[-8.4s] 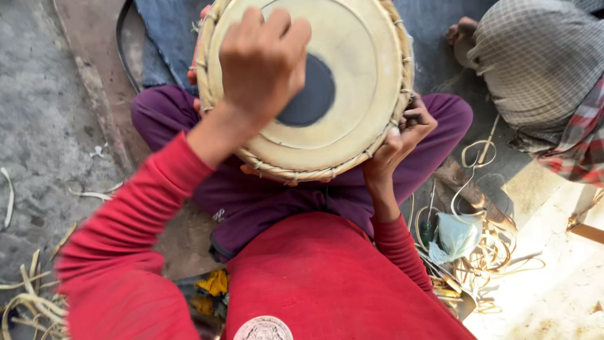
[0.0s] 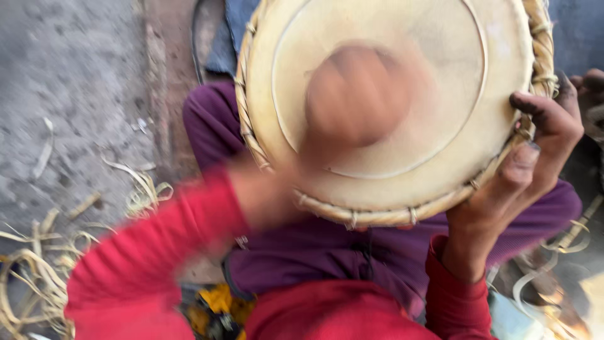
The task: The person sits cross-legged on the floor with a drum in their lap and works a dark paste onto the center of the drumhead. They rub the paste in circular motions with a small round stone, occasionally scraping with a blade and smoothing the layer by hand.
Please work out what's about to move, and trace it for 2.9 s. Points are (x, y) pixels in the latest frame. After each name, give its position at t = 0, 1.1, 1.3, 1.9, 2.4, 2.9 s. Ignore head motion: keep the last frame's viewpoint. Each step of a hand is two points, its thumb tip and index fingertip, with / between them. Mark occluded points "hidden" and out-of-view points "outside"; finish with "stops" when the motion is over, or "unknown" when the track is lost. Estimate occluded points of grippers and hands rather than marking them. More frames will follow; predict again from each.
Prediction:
tabla drum with black center spot: (392, 85) (388, 73) (394, 88) (388, 93) (380, 75) (374, 79)
left hand: (423, 121)/(415, 138) (430, 99)/(423, 112) (377, 9)/(373, 20) outside (434, 118)/(427, 132) outside
right hand: (529, 159)/(521, 108) (517, 162)/(510, 127) (513, 164)/(508, 124) (503, 162)/(501, 123) (492, 151)/(493, 112) (500, 130)/(494, 97)

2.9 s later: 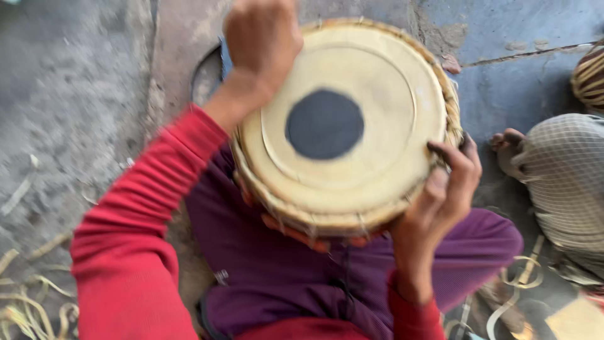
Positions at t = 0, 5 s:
right hand: (439, 166)/(433, 143) (436, 183)/(433, 168)

